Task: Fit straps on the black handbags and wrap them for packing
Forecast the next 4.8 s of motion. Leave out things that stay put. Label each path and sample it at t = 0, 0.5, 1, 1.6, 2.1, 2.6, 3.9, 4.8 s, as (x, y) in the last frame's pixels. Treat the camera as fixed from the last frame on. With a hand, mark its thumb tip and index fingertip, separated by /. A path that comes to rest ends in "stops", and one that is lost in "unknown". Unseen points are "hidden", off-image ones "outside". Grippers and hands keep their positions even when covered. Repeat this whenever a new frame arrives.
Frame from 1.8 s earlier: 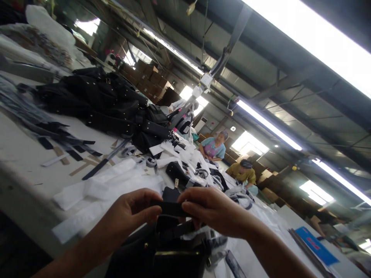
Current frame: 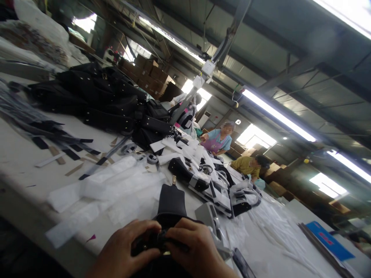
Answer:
black handbag with gold-buckled strap: (165, 255) (163, 255) (161, 255) (158, 261) (152, 267) (154, 265) outside outside
left hand: (155, 250)/(160, 231) (156, 249)/(161, 230) (152, 252)/(159, 241) (148, 257)/(150, 250) (119, 251)/(105, 263) (83, 250)/(76, 260) (141, 236)/(140, 242) (148, 242)/(145, 242)
right hand: (168, 245)/(162, 240) (163, 247)/(158, 243) (169, 248)/(165, 241) (154, 268)/(155, 243) (158, 263)/(153, 241) (163, 263)/(155, 237) (144, 248)/(141, 254) (143, 247)/(144, 236)

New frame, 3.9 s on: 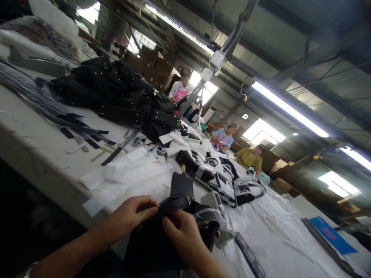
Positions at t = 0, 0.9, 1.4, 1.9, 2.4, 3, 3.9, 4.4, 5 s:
black handbag with gold-buckled strap: (165, 243) (163, 243) (171, 234) (172, 233) (171, 234) (177, 227) (197, 224) stops
left hand: (161, 208)/(159, 214) (166, 214)/(162, 216) (160, 211)/(155, 216) (167, 214)/(161, 215) (164, 208)/(159, 215) (172, 207)/(171, 206) (200, 192)/(192, 195) (182, 156)/(168, 161) (183, 200)/(177, 190)
right hand: (163, 218)/(160, 223) (163, 216)/(163, 210) (179, 202)/(177, 196) (178, 201)/(180, 194) (204, 182)/(198, 184) (185, 208)/(186, 202) (170, 215)/(169, 199) (171, 214)/(169, 197) (202, 216)/(194, 213)

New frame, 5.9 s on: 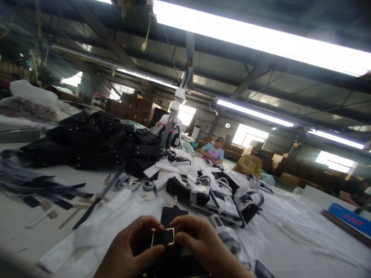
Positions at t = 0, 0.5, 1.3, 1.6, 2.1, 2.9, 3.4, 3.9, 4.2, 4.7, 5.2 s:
black handbag with gold-buckled strap: (168, 261) (170, 261) (173, 273) (183, 271) (185, 275) (181, 267) (180, 276) (181, 277) outside outside outside
left hand: (161, 244)/(159, 231) (163, 250)/(159, 227) (166, 260)/(163, 239) (168, 250)/(163, 230) (171, 254)/(170, 234) (176, 239)/(168, 243) (175, 249)/(167, 249) (175, 244)/(167, 240) (179, 238)/(172, 236) (179, 237)/(172, 236) (179, 241)/(173, 238)
right hand: (176, 235)/(171, 227) (167, 241)/(164, 233) (180, 266)/(176, 251) (184, 246)/(177, 222) (201, 194)/(191, 201) (185, 213)/(184, 218) (176, 236)/(179, 245) (175, 239)/(170, 243) (180, 232)/(174, 227) (182, 235)/(178, 234) (186, 244)/(171, 238)

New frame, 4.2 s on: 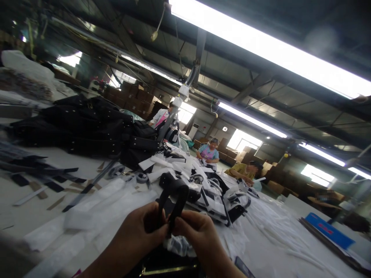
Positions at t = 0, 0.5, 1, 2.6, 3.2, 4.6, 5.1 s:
black handbag with gold-buckled strap: (165, 263) (163, 263) (161, 264) (152, 268) outside (151, 263) (150, 264)
left hand: (172, 227)/(166, 225) (172, 226)/(166, 225) (172, 230)/(166, 227) (63, 249)/(64, 251) outside unknown
right hand: (174, 222)/(168, 217) (175, 225)/(171, 224) (177, 233)/(164, 227) (186, 223)/(179, 225) (153, 249)/(143, 248) (199, 243)/(181, 209) (195, 239)/(182, 213)

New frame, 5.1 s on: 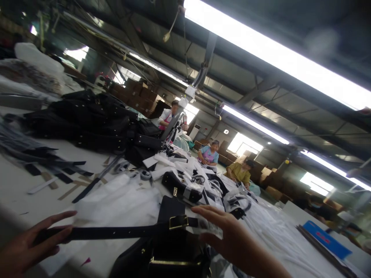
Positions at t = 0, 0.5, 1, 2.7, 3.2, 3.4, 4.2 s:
black handbag with gold-buckled strap: (162, 255) (152, 253) (141, 255) (160, 251) (179, 261) (180, 260) (178, 258)
right hand: (203, 235)/(192, 210) (175, 235)/(164, 220) (153, 206)/(141, 195) (178, 244)/(169, 219) (183, 255)/(180, 229) (184, 252)/(180, 227) (181, 239)/(176, 223)

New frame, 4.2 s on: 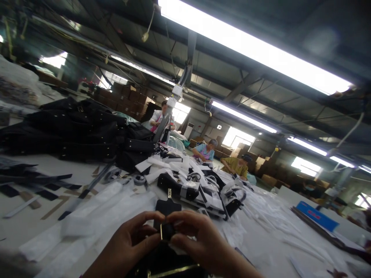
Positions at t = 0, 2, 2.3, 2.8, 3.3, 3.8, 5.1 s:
black handbag with gold-buckled strap: (168, 261) (174, 273) outside outside outside outside outside
left hand: (163, 231)/(163, 224) (155, 228)/(157, 237) (154, 224)/(156, 230) (154, 226)/(151, 229) (151, 239)/(143, 226) (151, 230)/(145, 221) (169, 256)/(169, 243)

